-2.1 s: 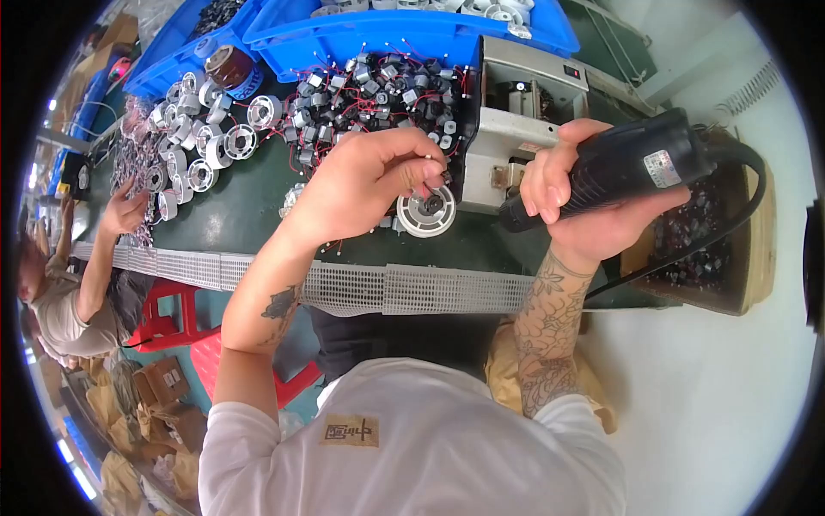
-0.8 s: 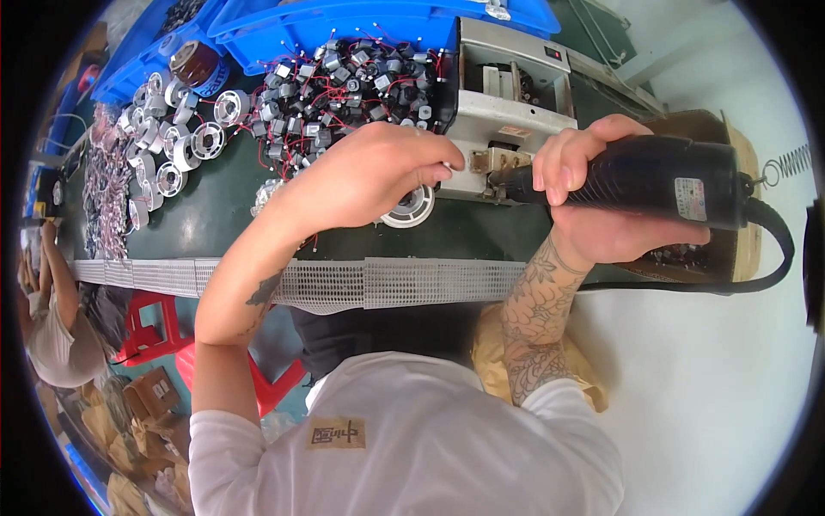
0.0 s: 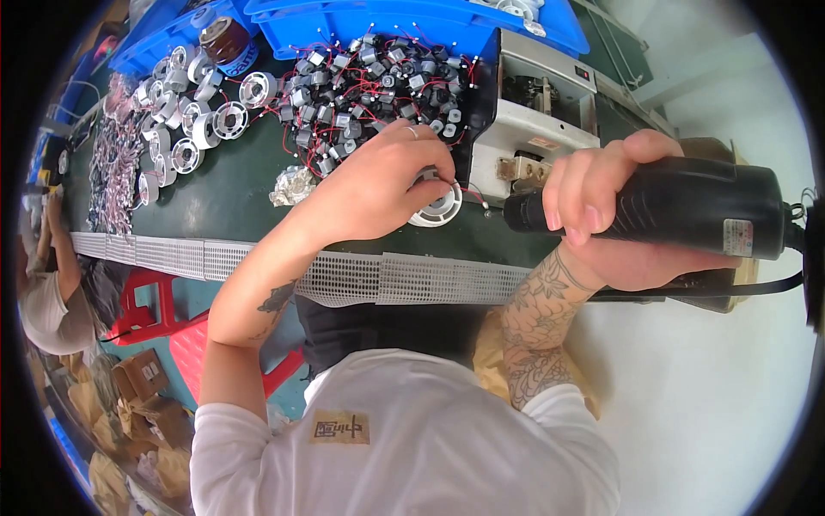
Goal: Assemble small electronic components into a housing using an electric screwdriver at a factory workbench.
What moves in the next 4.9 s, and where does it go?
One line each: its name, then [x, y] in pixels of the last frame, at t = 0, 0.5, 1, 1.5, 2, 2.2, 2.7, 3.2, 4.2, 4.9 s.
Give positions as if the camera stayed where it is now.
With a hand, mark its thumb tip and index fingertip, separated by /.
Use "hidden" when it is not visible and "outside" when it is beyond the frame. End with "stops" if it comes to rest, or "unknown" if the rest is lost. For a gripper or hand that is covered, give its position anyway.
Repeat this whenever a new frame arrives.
black electric screwdriver: [664, 206] [666, 213] [646, 184] [592, 157] [585, 167] [582, 170] [578, 173] [649, 195] [612, 170] [623, 187]
round white plastic housing: hidden hidden hidden hidden hidden hidden hidden hidden outside [435, 195]
left hand: [440, 189]/[443, 176] [435, 206]/[450, 185] [426, 178]/[423, 147] [436, 189]/[442, 167] [435, 189]/[441, 167] [433, 188]/[442, 165] [434, 193]/[443, 167] [439, 235]/[442, 166] outside [454, 216]/[442, 161]
right hand: [741, 275]/[651, 123] [739, 282]/[658, 137] [741, 264]/[618, 75] [712, 242]/[541, 54] [713, 241]/[526, 64] [707, 253]/[516, 73] [705, 252]/[508, 103] [738, 273]/[656, 113] [676, 203]/[567, 137] [700, 229]/[595, 146]

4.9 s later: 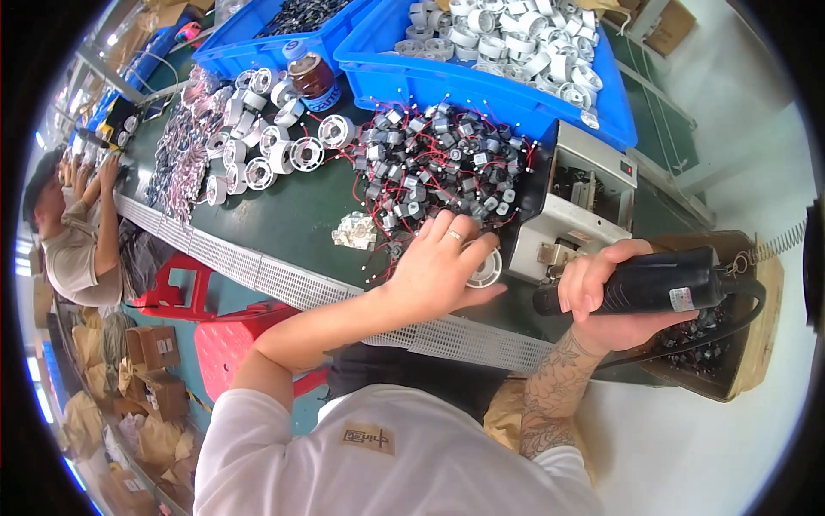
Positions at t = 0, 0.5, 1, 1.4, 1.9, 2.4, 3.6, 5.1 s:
black electric screwdriver: [638, 284] [635, 280] [643, 277] [665, 287] [669, 291] [661, 304] [656, 305] [650, 279]
small motor with red and black wires: hidden [402, 135] [462, 224] [481, 269] [476, 265] [478, 263] [477, 267] hidden
left hand: [493, 286]/[491, 236] [402, 141]/[391, 129] [458, 233]/[452, 208] [484, 278]/[481, 263] [473, 259]/[477, 236] [485, 259]/[488, 245] [477, 266]/[482, 252] [486, 241]/[522, 191]
right hand: [703, 323]/[618, 248] [695, 314]/[614, 242] [700, 318]/[621, 238] [713, 342]/[644, 249] [699, 376]/[656, 237] [725, 367]/[636, 237] [720, 375]/[667, 244] [703, 320]/[624, 246]

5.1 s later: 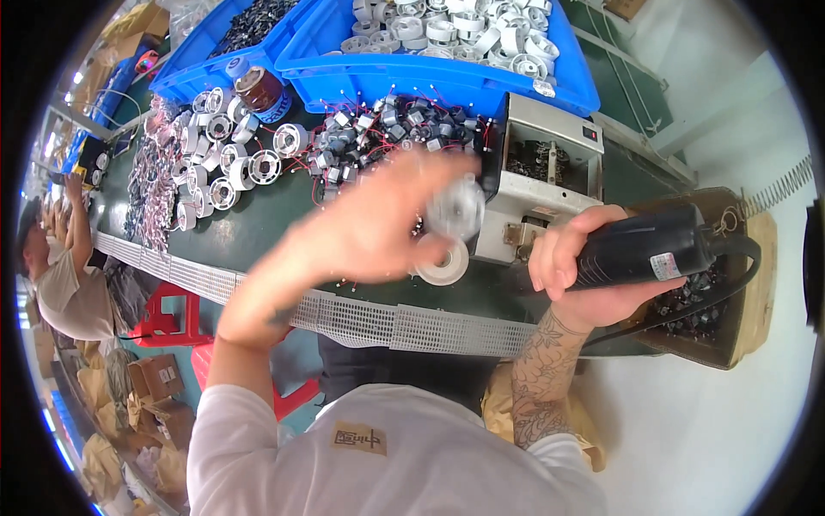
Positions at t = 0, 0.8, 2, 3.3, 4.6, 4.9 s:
black electric screwdriver: [624, 252] [613, 244] [626, 246] [636, 277] [638, 275] [607, 254]
round white plastic housing: [455, 209] [439, 262] [439, 262] [440, 258] [438, 266] [203, 154]
small motor with red and black wires: hidden [474, 146] [441, 259] [443, 257] [440, 264] [204, 153]
left hand: [441, 232]/[470, 174] [466, 147]/[469, 132] [423, 259]/[450, 255] [438, 252]/[436, 239] [447, 286]/[437, 236] [218, 156]/[193, 146]
right hand: [692, 290]/[586, 219] [679, 272]/[567, 206] [690, 281]/[580, 207] [716, 335]/[607, 212] [718, 333]/[626, 198] [693, 290]/[586, 203]

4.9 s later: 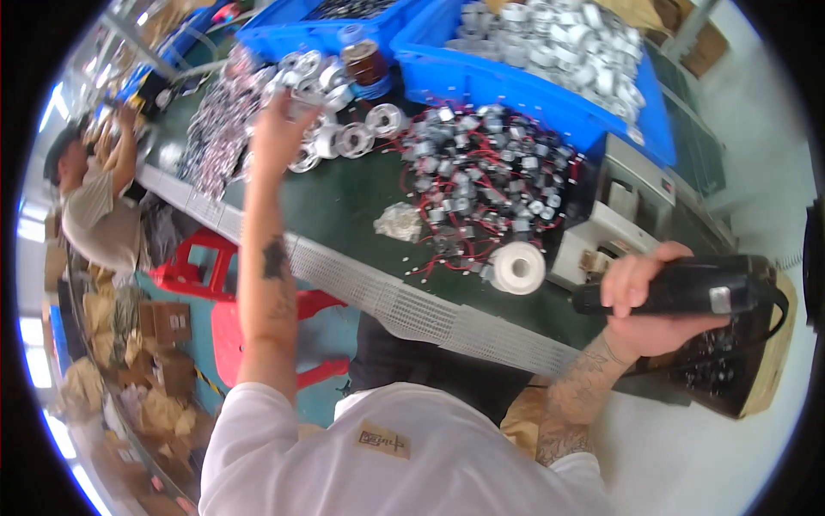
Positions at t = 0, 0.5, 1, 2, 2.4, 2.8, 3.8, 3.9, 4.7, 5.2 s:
black electric screwdriver: [673, 288] [673, 273] [675, 272] [807, 255] [761, 312] [711, 318] [689, 288] [684, 300] [687, 278] [662, 252]
round white plastic housing: hidden hidden [539, 45] [523, 266] [523, 266] [523, 266] [513, 261] [517, 263] [520, 262] [523, 266]
small motor with red and black wires: hidden hidden hidden hidden [435, 144] [523, 219] [516, 256] [517, 257] [520, 259] [525, 265]
left hand: [320, 112]/[291, 96] [523, 41]/[531, 28] [534, 41]/[529, 19] [480, 219]/[505, 183] [423, 151]/[438, 131] [506, 228]/[518, 201] [518, 243]/[534, 216] [519, 244]/[539, 219] [520, 258]/[523, 233] [526, 263]/[531, 245]
right hand: [729, 332]/[668, 241] [716, 309]/[639, 240] [720, 307]/[648, 241] unknown

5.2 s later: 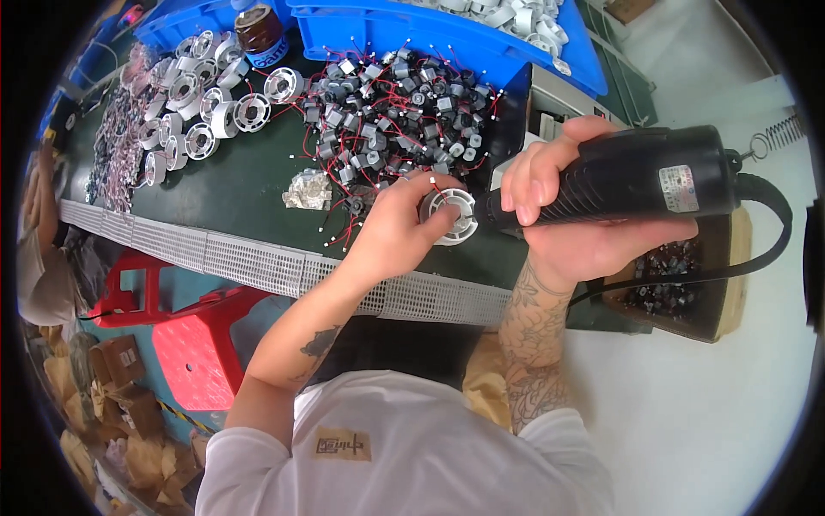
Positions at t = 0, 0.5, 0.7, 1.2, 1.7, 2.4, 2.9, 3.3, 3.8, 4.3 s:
black electric screwdriver: [619, 178] [602, 197] [588, 180] [578, 173] [651, 214] [625, 211] [623, 195] [631, 218] stops
round white plastic housing: [449, 215] [470, 217] [460, 212] [457, 210] [406, 178] hidden hidden hidden hidden hidden
round white plastic housing: hidden hidden hidden hidden hidden hidden [537, 46] [576, 37] [462, 208] [446, 216]
small motor with red and black wires: [450, 214] [469, 216] [459, 211] [456, 209] [403, 178] hidden hidden hidden hidden hidden
left hand: [452, 212]/[453, 192] [467, 216]/[469, 192] [461, 207]/[462, 184] [461, 212]/[462, 185] [389, 176]/[389, 176] unknown
right hand: [698, 252]/[575, 112] [682, 243]/[573, 140] [679, 222]/[561, 125] [675, 208]/[555, 127] [716, 262]/[645, 145] [689, 248]/[611, 167] [674, 230]/[579, 163] [692, 249]/[622, 178] [692, 250]/[615, 170] [684, 249]/[606, 177]

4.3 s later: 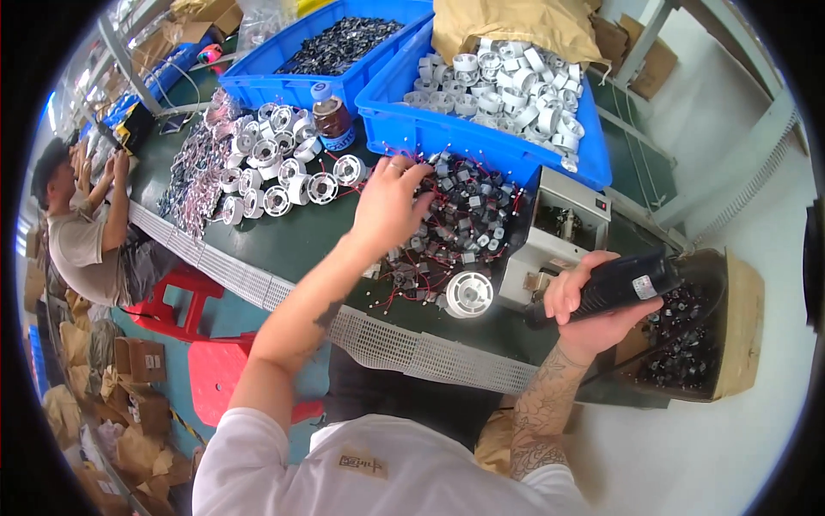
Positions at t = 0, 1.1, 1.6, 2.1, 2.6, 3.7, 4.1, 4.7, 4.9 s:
black electric screwdriver: [611, 286] [618, 277] [637, 288] [635, 292] [634, 296] [572, 245] [570, 255] [602, 288] [604, 286]
round white plastic housing: [469, 293] [469, 293] [469, 293] [469, 293] [468, 291] [471, 291] [481, 288] [276, 124] [274, 122]
small motor with red and black wires: [427, 184] [468, 288] [469, 287] [466, 287] [467, 289] [470, 290] [481, 287] [277, 123] [274, 121]
left hand: [431, 201]/[431, 176] [467, 275]/[463, 271] [472, 270]/[467, 266] [457, 287]/[449, 283] [454, 290]/[445, 285] [466, 291]/[461, 272] [481, 291]/[465, 261] [286, 131]/[251, 124] [290, 183]/[278, 167]
right hand: [666, 310]/[588, 256] [671, 303]/[591, 242] [684, 323]/[613, 250] [677, 342]/[613, 243] [682, 343]/[608, 251] [644, 285]/[528, 208] [646, 291]/[552, 209] [658, 308]/[588, 248] [662, 306]/[588, 248]

